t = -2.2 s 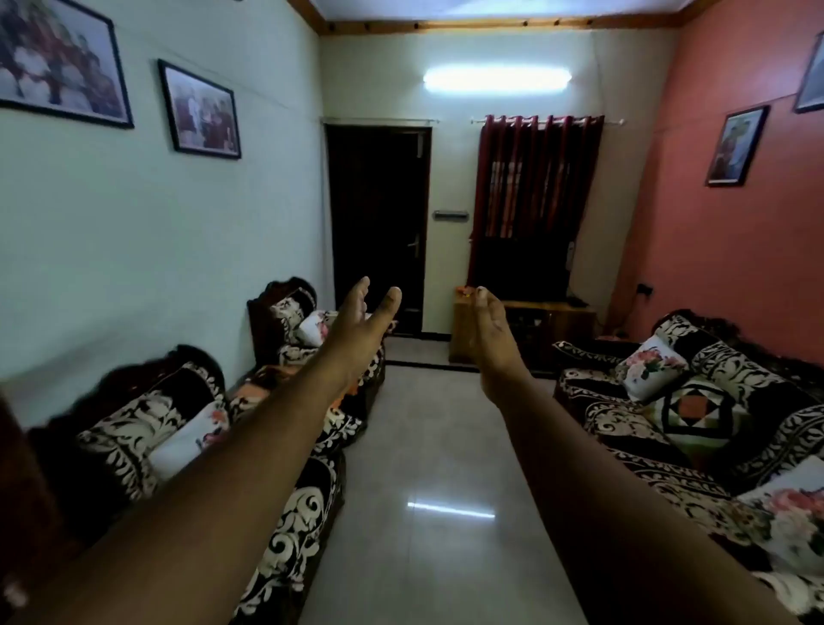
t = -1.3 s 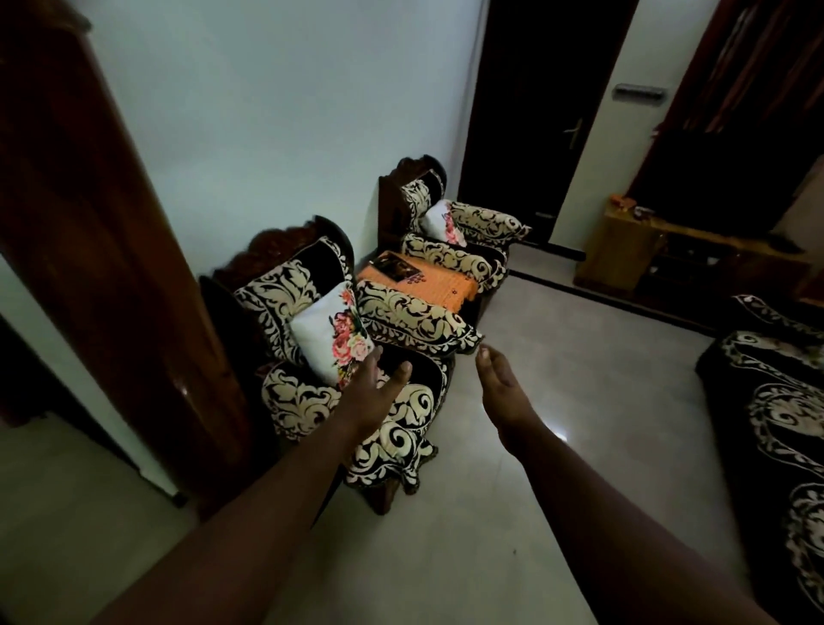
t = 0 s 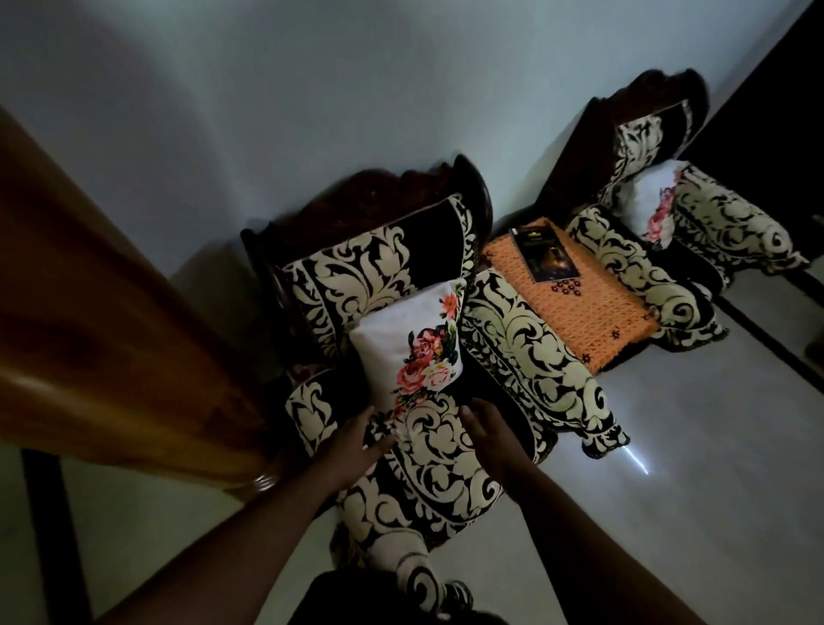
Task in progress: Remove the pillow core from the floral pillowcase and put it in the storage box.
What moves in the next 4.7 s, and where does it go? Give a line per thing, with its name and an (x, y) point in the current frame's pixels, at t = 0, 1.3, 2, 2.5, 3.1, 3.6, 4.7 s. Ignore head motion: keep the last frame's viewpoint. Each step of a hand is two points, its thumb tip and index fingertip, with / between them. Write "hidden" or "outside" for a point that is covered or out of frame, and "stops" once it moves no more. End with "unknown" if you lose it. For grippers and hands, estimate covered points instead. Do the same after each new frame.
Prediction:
floral pillowcase: (409, 348) (409, 348) (414, 335) (404, 352) (407, 355) (413, 363) (418, 365)
left hand: (397, 434)/(370, 405) (468, 374)/(425, 372) (465, 324)/(432, 308) (445, 325)/(440, 336) (453, 330)/(452, 341) (467, 343)/(465, 355) (390, 364)/(391, 380)
right hand: (461, 409)/(469, 400) (481, 341)/(479, 333) (449, 301)/(445, 278) (453, 321)/(450, 316) (464, 310)/(459, 306) (445, 312)/(454, 312) (414, 331)/(412, 326)

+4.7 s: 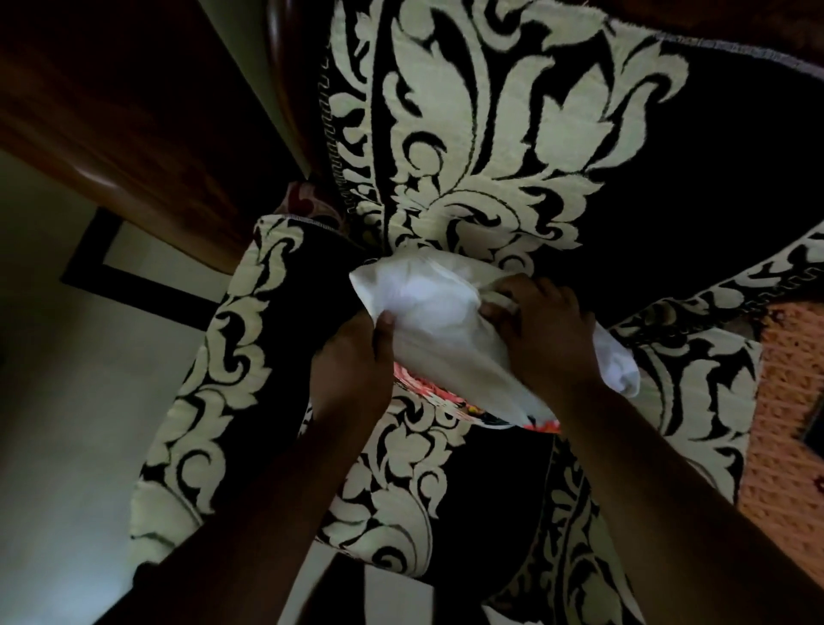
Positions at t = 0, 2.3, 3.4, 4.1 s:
floral pillowcase: (457, 350) (440, 427) (450, 443) (456, 432)
white pillow core: (608, 361) (549, 410) (585, 457) (582, 428)
left hand: (388, 311)/(375, 333) (434, 311)/(400, 287) (371, 316)/(355, 324) (466, 514)/(423, 445)
right hand: (486, 304)/(497, 294) (524, 421)/(526, 418) (591, 452)/(600, 435) (535, 473)/(541, 480)

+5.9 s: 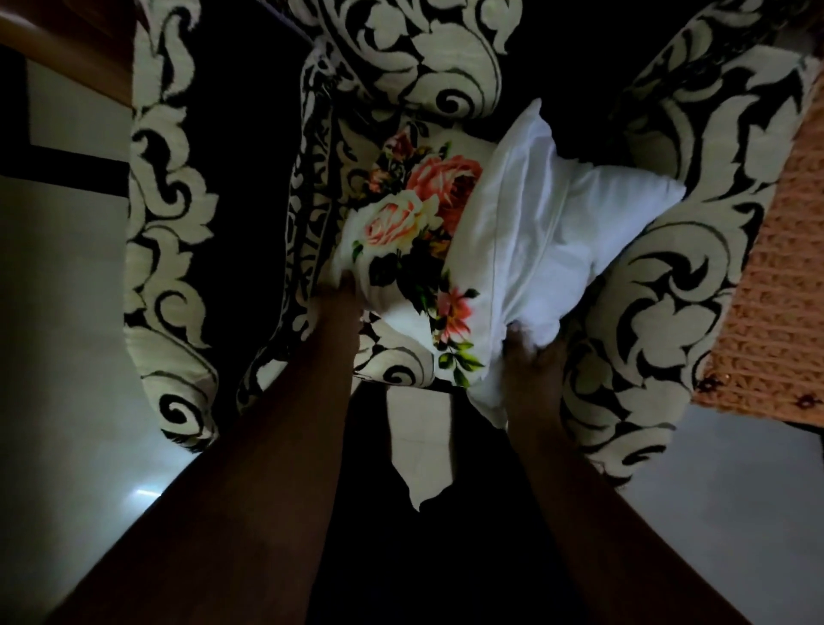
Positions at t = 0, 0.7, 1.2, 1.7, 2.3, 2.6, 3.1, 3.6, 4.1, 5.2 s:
floral pillowcase: (444, 251) hidden hidden outside hidden hidden hidden hidden hidden hidden

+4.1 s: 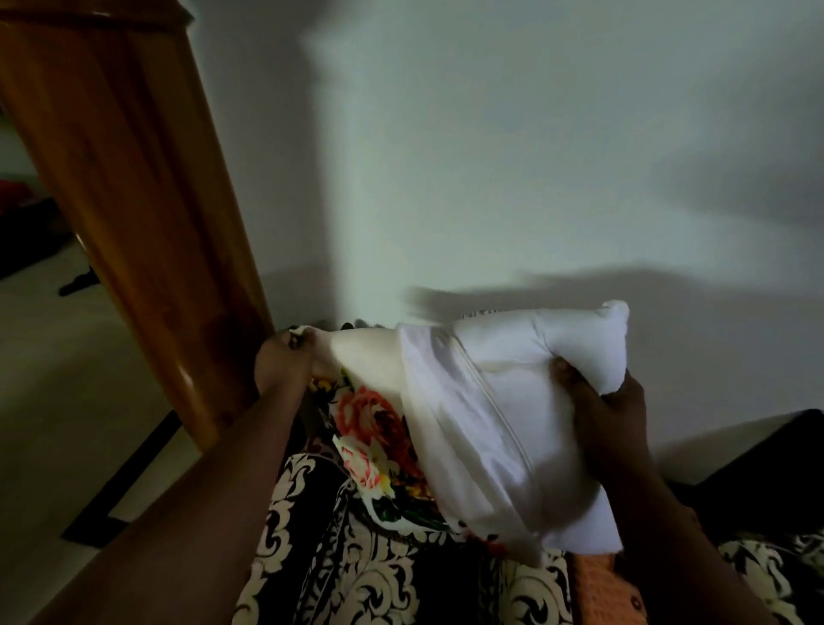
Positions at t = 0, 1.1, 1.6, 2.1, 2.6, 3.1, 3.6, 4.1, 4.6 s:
floral pillowcase: (418, 432) (452, 504) (426, 498) (465, 505) (517, 494) (519, 503) (529, 489) (508, 483) (520, 483)
white pillow core: (554, 406) (490, 414) (458, 393) (464, 409) (439, 429) (435, 435) (440, 437) (416, 430) (426, 424)
left hand: (308, 327)/(297, 341) (504, 398)/(474, 296) (412, 341)/(402, 331) (430, 375)/(370, 311) (484, 395)/(469, 356) (469, 389)/(456, 355) (496, 413)/(450, 356) (461, 366)/(433, 348) (430, 362)/(410, 334)
right hand: (564, 368)/(574, 359) (488, 371)/(506, 342) (532, 418)/(584, 384) (524, 367)/(527, 364) (537, 387)/(536, 369) (553, 425)/(549, 427) (561, 419)/(561, 428) (571, 439)/(570, 444) (602, 432)/(595, 431)

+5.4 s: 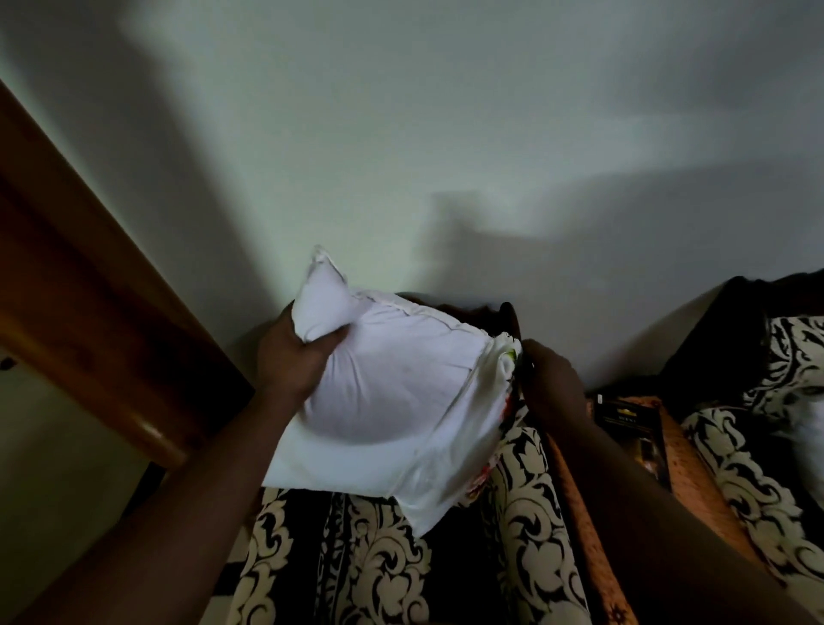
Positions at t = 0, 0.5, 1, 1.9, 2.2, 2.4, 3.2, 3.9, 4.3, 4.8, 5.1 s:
floral pillowcase: (466, 438) (417, 445) (447, 465) (477, 410) (488, 428) (483, 444) (532, 383) (491, 450) (496, 465) (467, 452) (394, 498)
white pillow core: (373, 393) (374, 357) (399, 368) (381, 396) (384, 414) (383, 414) (406, 426) (379, 451) (403, 463) (393, 453) (393, 453)
left hand: (350, 324)/(320, 301) (399, 315)/(360, 255) (393, 388)/(344, 284) (361, 344)/(337, 325) (357, 370)/(334, 341) (359, 385)/(343, 340) (424, 395)/(404, 336) (367, 396)/(363, 392) (365, 390)/(364, 383) (464, 507)/(431, 468) (328, 515)/(319, 501)
right hand: (521, 366)/(512, 361) (422, 326)/(441, 319) (447, 337)/(457, 337) (462, 438)/(477, 433) (478, 417)/(495, 397) (503, 351)/(503, 351) (446, 341)/(433, 348) (511, 381)/(506, 392) (505, 406)/(507, 425) (462, 386)/(460, 366) (379, 411)/(387, 408)

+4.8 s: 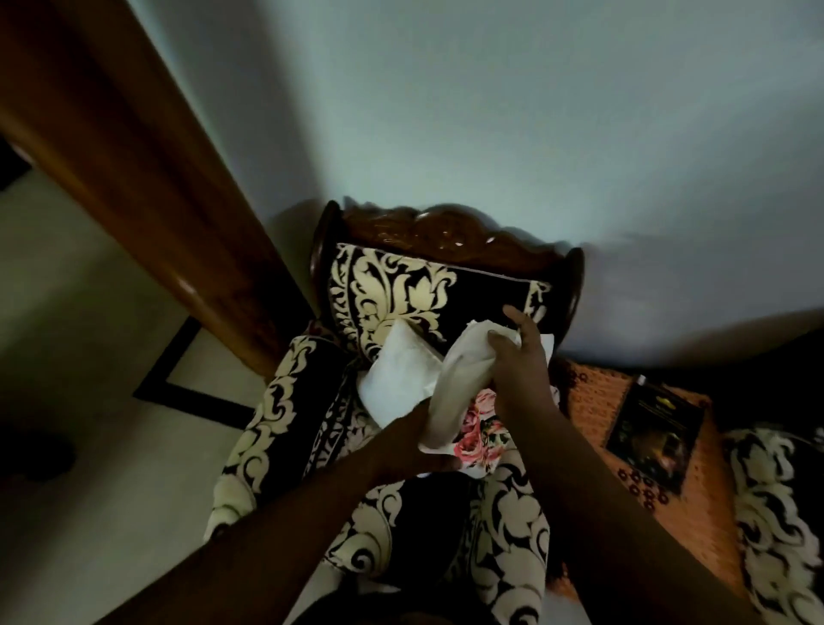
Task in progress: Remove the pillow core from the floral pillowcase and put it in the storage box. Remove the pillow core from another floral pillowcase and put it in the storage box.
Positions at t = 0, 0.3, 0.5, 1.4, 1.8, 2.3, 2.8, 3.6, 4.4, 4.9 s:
floral pillowcase: (476, 402) (387, 421) (277, 453) outside hidden hidden hidden hidden hidden hidden
left hand: (455, 453)/(435, 403) (317, 419)/(315, 400) (206, 457)/(189, 440) outside unknown
right hand: (492, 334)/(499, 310) (391, 336)/(402, 335) (316, 424)/(328, 383) outside unknown

